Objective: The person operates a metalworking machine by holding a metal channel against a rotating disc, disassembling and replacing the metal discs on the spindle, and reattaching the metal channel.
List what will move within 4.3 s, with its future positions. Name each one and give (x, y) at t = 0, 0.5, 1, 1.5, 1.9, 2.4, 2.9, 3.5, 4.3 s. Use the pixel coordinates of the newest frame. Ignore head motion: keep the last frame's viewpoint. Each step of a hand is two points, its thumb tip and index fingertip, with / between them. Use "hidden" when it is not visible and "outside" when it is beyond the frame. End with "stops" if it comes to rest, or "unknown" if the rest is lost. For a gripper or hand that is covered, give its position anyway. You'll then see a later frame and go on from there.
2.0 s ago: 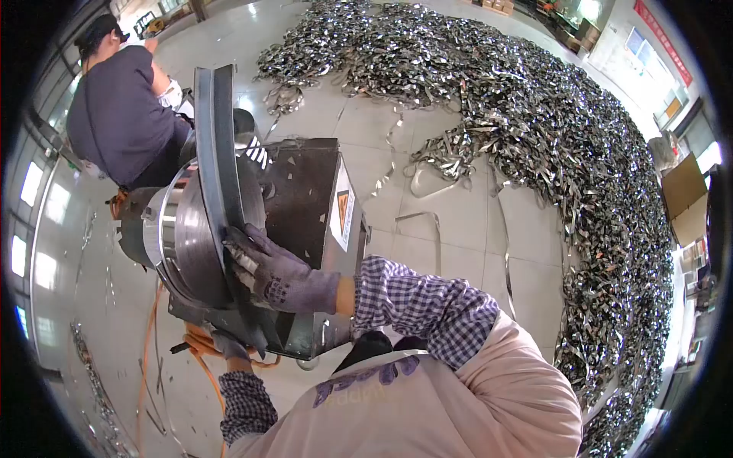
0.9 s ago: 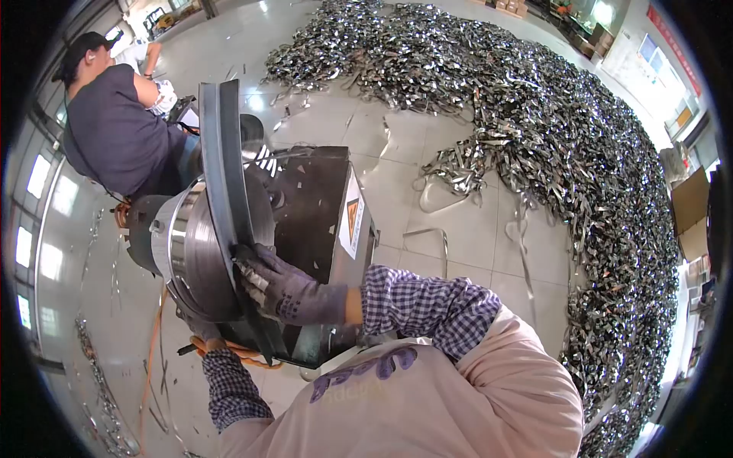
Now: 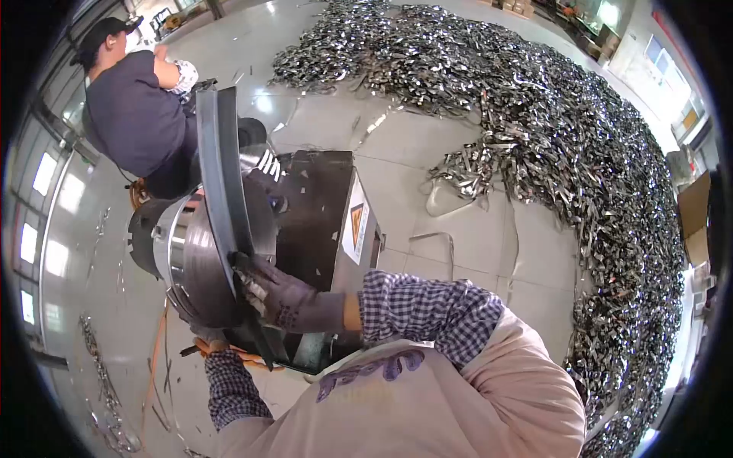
long dark metal channel: (227, 223) (228, 225) (224, 224) (227, 223) (229, 223) (228, 223) (228, 224) (229, 223) (242, 226)
right hand: (251, 290)/(229, 275) (262, 299)/(243, 283) (256, 296)/(234, 281) (253, 303)/(234, 281) (259, 308)/(245, 284) (257, 299)/(239, 274) (254, 305)/(240, 275) (259, 314)/(245, 287) (262, 317)/(248, 292)

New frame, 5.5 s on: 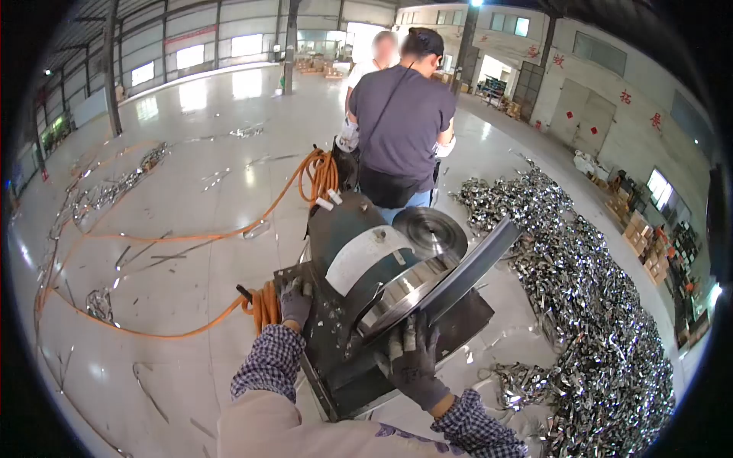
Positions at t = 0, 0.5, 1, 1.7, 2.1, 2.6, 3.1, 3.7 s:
long dark metal channel: (449, 289) (437, 294) (426, 292) (428, 296) (425, 289) (425, 286) (421, 281) (430, 288)
left hand: (308, 286)/(300, 279) (301, 290)/(295, 289) (311, 290)/(309, 280) (306, 286)/(302, 273) (314, 280)/(309, 266) stops
right hand: (378, 355)/(398, 327) (380, 357)/(394, 329) (388, 349)/(397, 323) (381, 354)/(392, 331) (382, 353)/(398, 328) (387, 350)/(397, 329) (384, 343)/(397, 323) (400, 341)/(402, 319)

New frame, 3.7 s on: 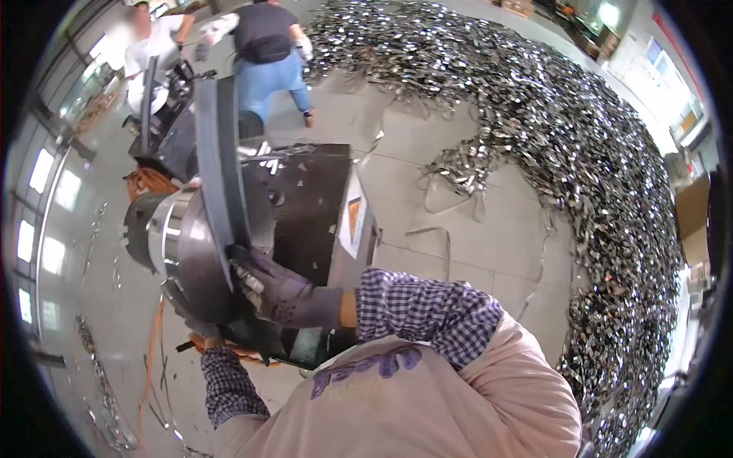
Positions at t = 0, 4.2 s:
right hand: (251, 289)/(239, 264) (257, 304)/(241, 276)

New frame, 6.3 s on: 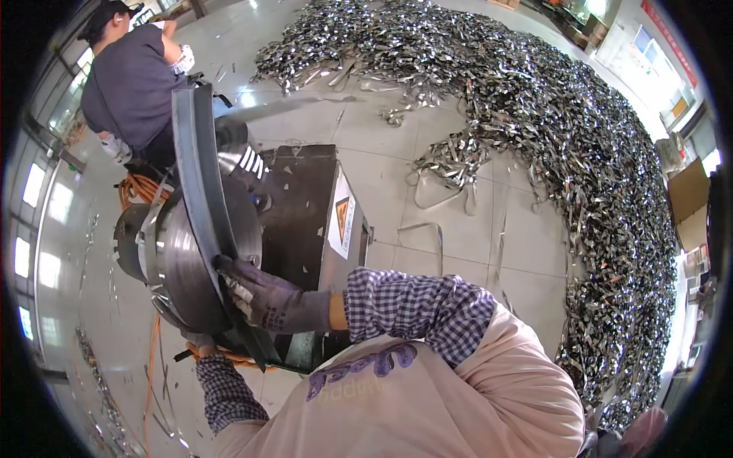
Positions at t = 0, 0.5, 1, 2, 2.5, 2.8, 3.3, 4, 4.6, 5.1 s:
long dark metal channel: (207, 223) (216, 231) (209, 223) (209, 223) (209, 223) (209, 223) (200, 213) (249, 183) (310, 249) (306, 244)
disc-shaped coil of metal strip: (189, 259) (189, 259) (189, 259) (189, 259) (193, 253) (196, 246) (208, 223) (206, 237) (208, 229) (200, 223)
right hand: (248, 312)/(233, 289) (241, 311)/(223, 283) (295, 192)/(283, 171) (339, 43)/(327, 44) (298, 247)/(275, 234) (314, 248)/(298, 242) (225, 164)/(212, 148) (264, 79)/(228, 103) (334, 158)/(326, 156) (185, 142)/(179, 147)

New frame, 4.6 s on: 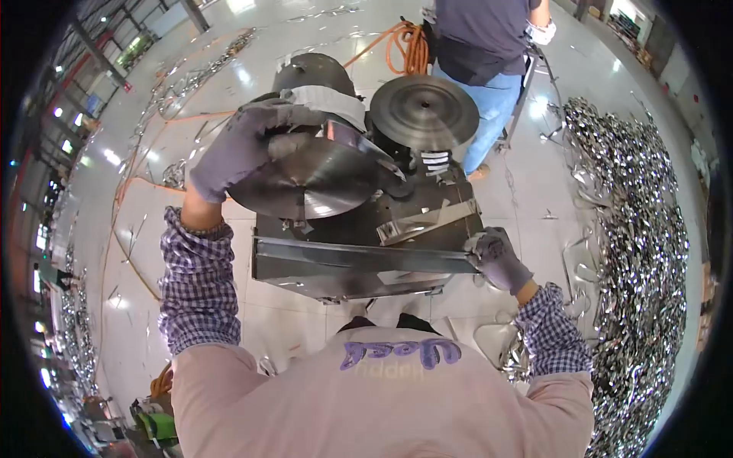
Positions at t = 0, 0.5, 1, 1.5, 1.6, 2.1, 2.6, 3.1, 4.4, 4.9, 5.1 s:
disc-shaped coil of metal strip: (307, 174) (306, 158) (292, 153) (293, 157) (295, 158) (296, 160) (266, 177) (256, 173) (268, 175) (257, 180) (239, 188)
small white label: hidden (270, 44) (276, 55) (230, 33) (239, 51) (246, 92) hidden hidden hidden hidden hidden
left hand: (299, 144)/(311, 117) (295, 154)/(296, 117) (289, 158)/(290, 126) (265, 167)/(265, 127) (270, 169)/(267, 126) (278, 162)/(276, 116) (262, 168)/(231, 115) (227, 181)/(226, 144) (282, 132)/(292, 117) (250, 141)/(259, 128) (266, 128)/(277, 111)
right hand: (468, 257)/(469, 247) (399, 90)/(398, 83) (288, 53)/(302, 51) (346, 67)/(322, 88) (344, 103)/(318, 121) (340, 140)/(322, 134) (404, 185)/(398, 166) (375, 207)/(378, 189) (303, 165)/(290, 147) (288, 163)/(283, 146) (262, 168)/(257, 149)

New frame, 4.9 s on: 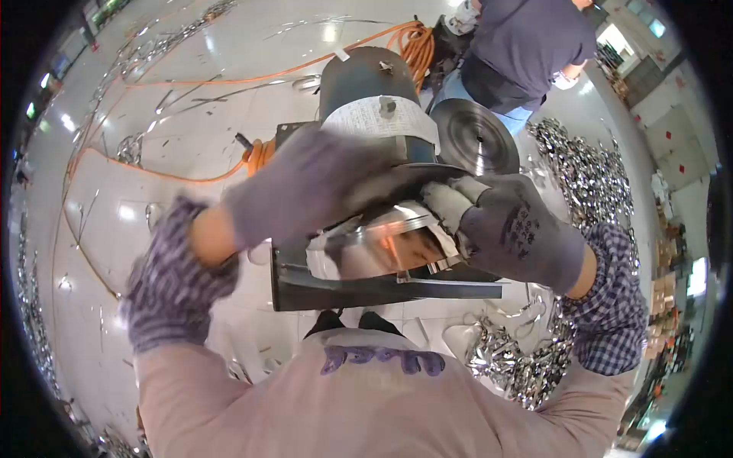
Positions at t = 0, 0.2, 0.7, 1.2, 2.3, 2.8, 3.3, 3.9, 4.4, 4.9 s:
disc-shaped coil of metal strip: (384, 235) (357, 246) (383, 318) (463, 357) (500, 137) (485, 139) (486, 141) (486, 141) (486, 141) hidden
short flat metal strip: (423, 257) (423, 257) (423, 257) (423, 257) (423, 257) (423, 257) (423, 257) (423, 242) (470, 203) (543, 184)
left hand: (393, 184)/(408, 167) (426, 175)/(445, 156) (360, 273)/(378, 277) (447, 282)/(466, 285) (487, 158)/(482, 153) (489, 198)/(480, 183) (500, 216)/(487, 196) (437, 261)/(436, 241) (535, 247)/(540, 218) (617, 272)/(616, 229)
right hand: (453, 231)/(448, 207) (435, 239)/(428, 210) (450, 338)/(429, 291) (528, 390)/(551, 335) (535, 138)/(525, 133) (523, 134)/(513, 133) (539, 220)/(524, 210) (534, 259)/(530, 247) (531, 257)/(522, 236) (618, 251)/(612, 237)

